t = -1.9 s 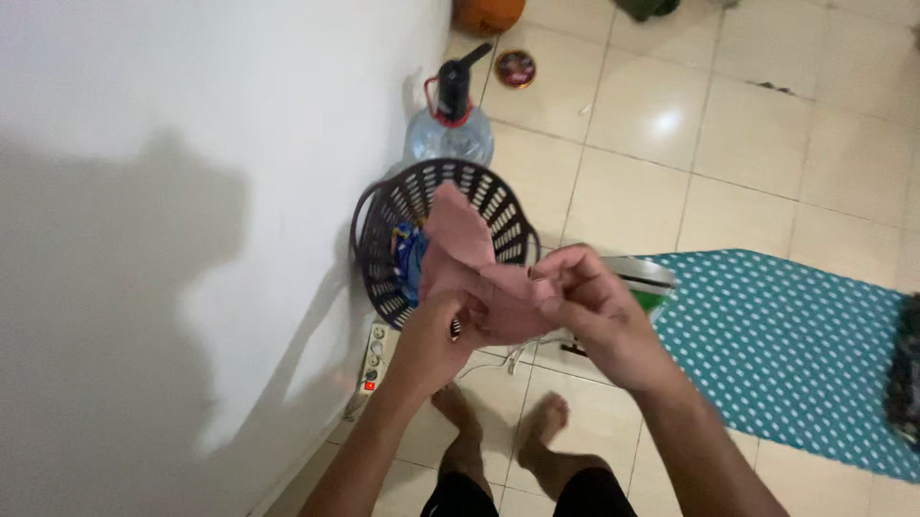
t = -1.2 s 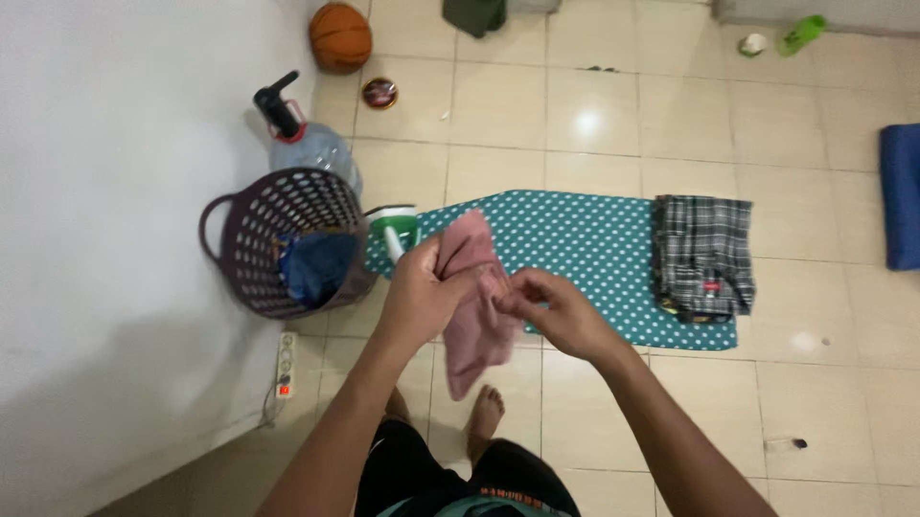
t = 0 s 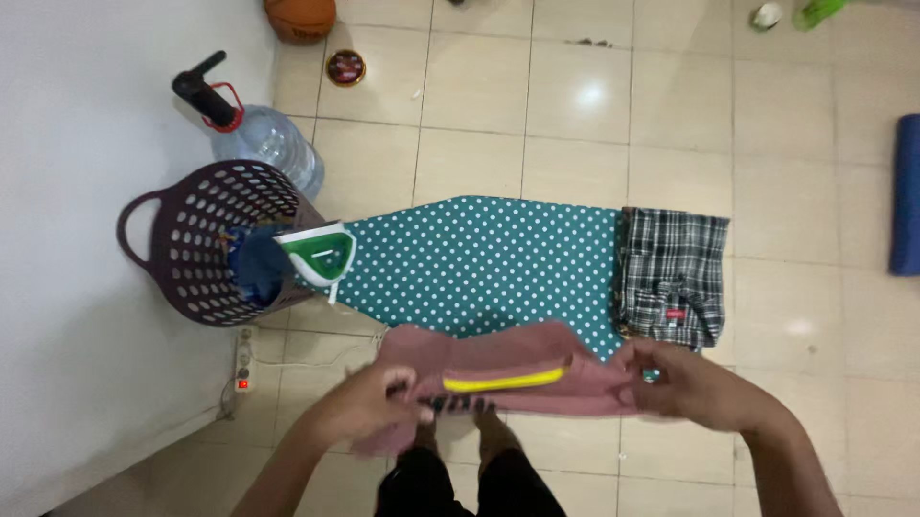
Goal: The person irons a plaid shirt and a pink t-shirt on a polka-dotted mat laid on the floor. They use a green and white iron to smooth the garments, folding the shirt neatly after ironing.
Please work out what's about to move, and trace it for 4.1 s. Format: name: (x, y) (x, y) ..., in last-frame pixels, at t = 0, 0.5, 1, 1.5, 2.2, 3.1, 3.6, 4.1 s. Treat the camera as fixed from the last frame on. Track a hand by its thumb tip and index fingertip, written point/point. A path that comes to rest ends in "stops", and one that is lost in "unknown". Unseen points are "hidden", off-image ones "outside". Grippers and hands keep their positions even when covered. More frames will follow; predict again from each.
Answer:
pink monster truck t-shirt: (503, 368) (480, 293) (481, 266) (454, 263) (440, 278) (457, 269) stops
green and white iron: (319, 256) (319, 256) (319, 256) (319, 256) (291, 228) (372, 257) (358, 263) (363, 259)
left hand: (427, 411)/(401, 403) (411, 264)/(392, 268) (415, 251)/(394, 230) (407, 298)/(389, 285) (285, 317)/(283, 317) (358, 257)/(341, 246) (350, 252)/(334, 240) (348, 251)/(332, 240)
right hand: (615, 392)/(609, 383) (579, 267)/(580, 264) (578, 273)/(600, 262) (462, 311)/(475, 280) (297, 280)/(309, 267) (386, 249)/(402, 264) (370, 265)/(388, 272) (371, 262)/(391, 264)

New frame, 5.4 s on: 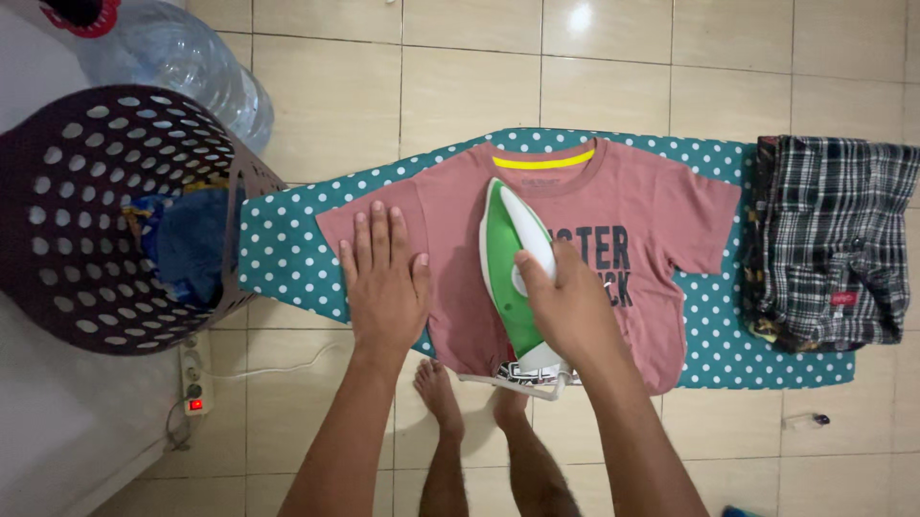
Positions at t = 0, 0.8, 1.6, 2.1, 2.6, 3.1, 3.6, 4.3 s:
green and white iron: (519, 270) (599, 283) (698, 247) (707, 217) (691, 194) (647, 229) (706, 228) (699, 215)
left hand: (423, 257)/(394, 210) (509, 269)/(488, 217) (588, 213)/(569, 169) (581, 179)/(569, 148) (582, 191)/(574, 144) (567, 200)/(565, 153) (568, 208)/(561, 166) (552, 231)/(540, 181)
right hand: (523, 255)/(541, 262) (612, 277)/(623, 276) (713, 233)/(714, 244) (727, 204)/(720, 216) (714, 175)/(716, 188) (652, 238)/(662, 241) (730, 213)/(729, 219) (722, 199)/(720, 209)

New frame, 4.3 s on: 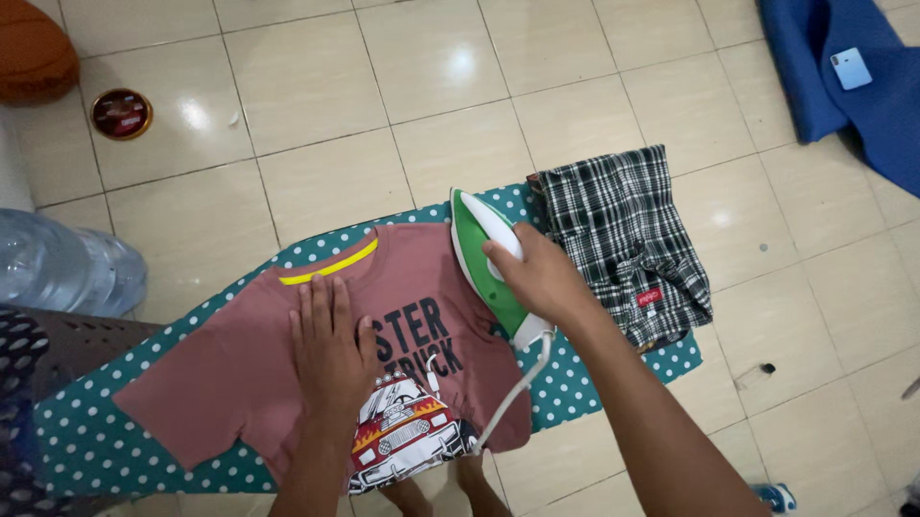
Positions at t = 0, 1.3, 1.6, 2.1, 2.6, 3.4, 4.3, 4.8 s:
pink monster truck t-shirt: (381, 359) (381, 359) (381, 359) (381, 359) (366, 361) (376, 360) (330, 398) (330, 398)
green and white iron: (493, 264) (410, 361) (314, 415) (381, 422) (465, 412) (477, 369) outside outside
left hand: (367, 322)/(337, 281) (303, 364)/(251, 327) (242, 399)/(208, 362) (264, 431)/(238, 428) (285, 488)/(281, 499) (291, 479)/(286, 494) outside outside/(193, 515)
right hand: (492, 252)/(510, 253) (415, 344)/(433, 336) (318, 428)/(351, 399) (405, 414)/(432, 395) (490, 396)/(501, 385) (493, 347)/(509, 341) outside/(55, 513) outside/(68, 491)

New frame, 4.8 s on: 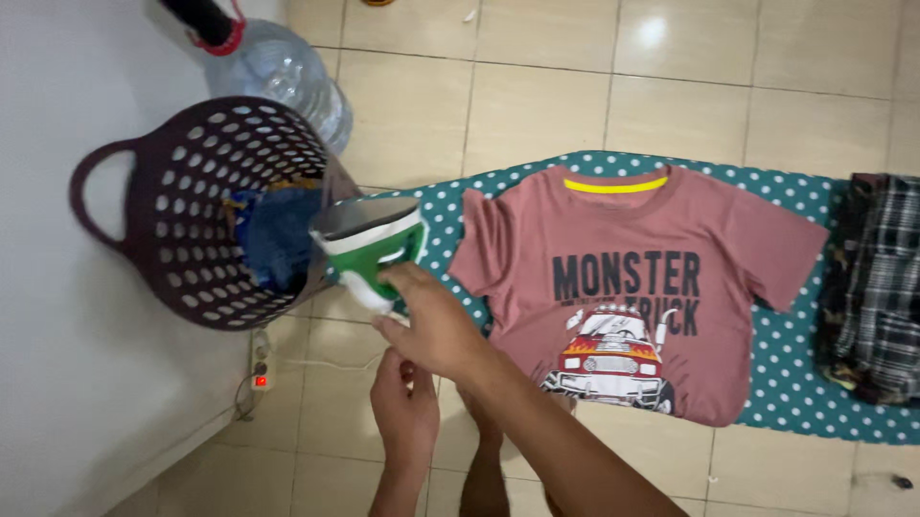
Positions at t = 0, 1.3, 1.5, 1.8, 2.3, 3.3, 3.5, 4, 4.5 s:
pink monster truck t-shirt: (621, 297) (656, 269) (647, 269) (644, 269) (633, 265) stops
green and white iron: (371, 251) (400, 249) (400, 249) (400, 249) (400, 249) (400, 249) (400, 249) (400, 249) (436, 261)
left hand: (423, 357)/(419, 343) (544, 274)/(516, 269) (531, 279)/(514, 291) (515, 282)/(495, 283) (507, 314)/(490, 318) (517, 295)/(491, 280) (503, 322)/(478, 305) (408, 325)/(361, 328) (455, 293)/(439, 290)
right hand: (377, 319)/(378, 279) (735, 320)/(758, 336) (736, 325)/(749, 342) (732, 334)/(742, 351) (727, 357)/(735, 383) (737, 303)/(774, 296) (743, 334)/(781, 321) (668, 358)/(721, 322) (447, 379)/(468, 324)

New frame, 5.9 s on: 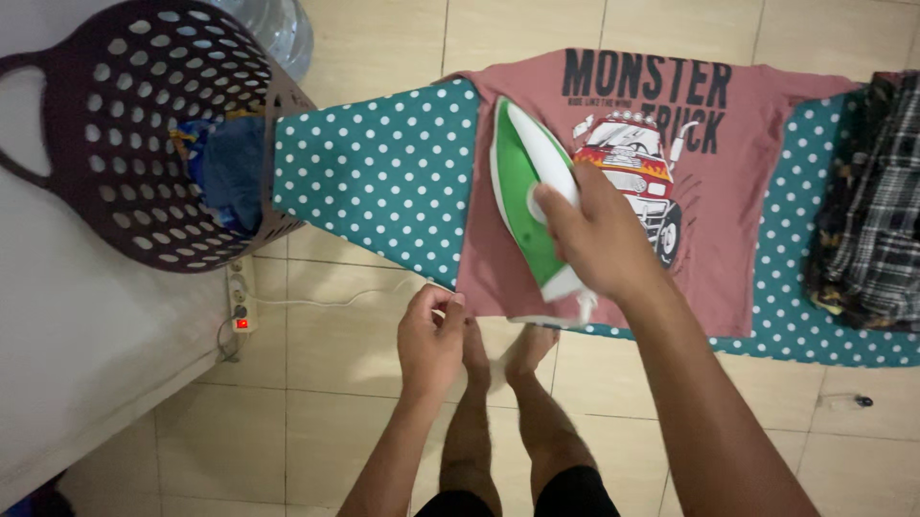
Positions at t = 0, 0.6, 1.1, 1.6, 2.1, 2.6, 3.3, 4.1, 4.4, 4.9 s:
green and white iron: (536, 198) (591, 275) (581, 297) (772, 326) (704, 270) (677, 239) (710, 213) (767, 172) (606, 237) (727, 306)
left hand: (458, 298)/(457, 307) (470, 262)/(459, 253) (483, 271)/(472, 275) (547, 251)/(529, 221) (601, 217)/(585, 155) (603, 216)/(585, 157) (569, 172)/(547, 120) (500, 171)/(478, 132) (488, 177)/(476, 131) (479, 193)/(487, 140)
right hand: (540, 194)/(554, 198) (605, 291)/(609, 271) (590, 340)/(606, 306) (789, 341)/(780, 344) (732, 280)/(730, 279) (707, 251)/(706, 242) (730, 221)/(726, 216) (793, 162)/(786, 183) (617, 262)/(634, 237) (733, 309)/(724, 311)

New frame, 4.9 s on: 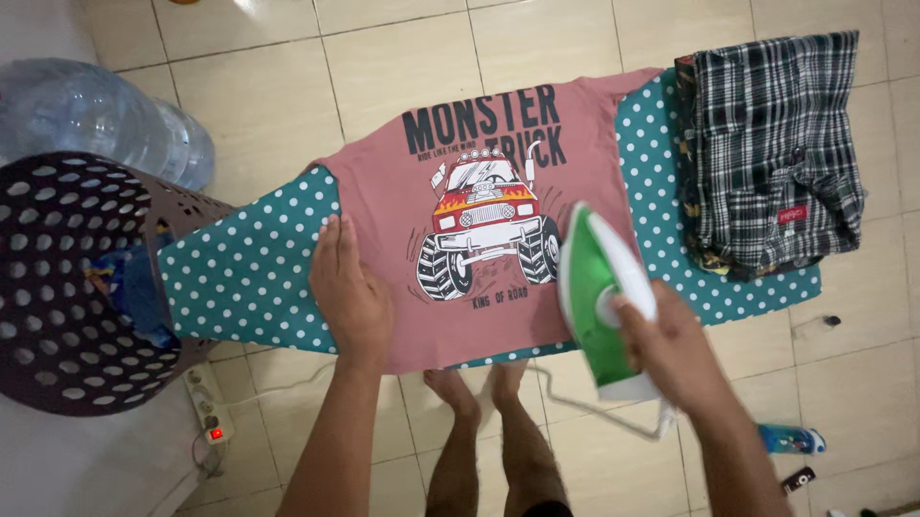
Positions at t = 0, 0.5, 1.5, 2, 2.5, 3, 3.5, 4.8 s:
green and white iron: (607, 302) (551, 245) (479, 291) (429, 301) (385, 270) (393, 190) (455, 317) (184, 299)
left hand: (356, 262)/(344, 216) (357, 260)/(352, 220) (327, 261)/(325, 227) (370, 318)/(356, 306) (362, 323)/(349, 307) (362, 324)/(347, 312) (363, 322)/(348, 311) (231, 330)/(189, 357)
right hand: (609, 304)/(611, 305) (550, 257)/(573, 246) (471, 327)/(489, 309) (414, 320)/(445, 300) (375, 280)/(414, 260) (372, 170)/(411, 164) (456, 342)/(479, 311) (344, 307)/(372, 284)

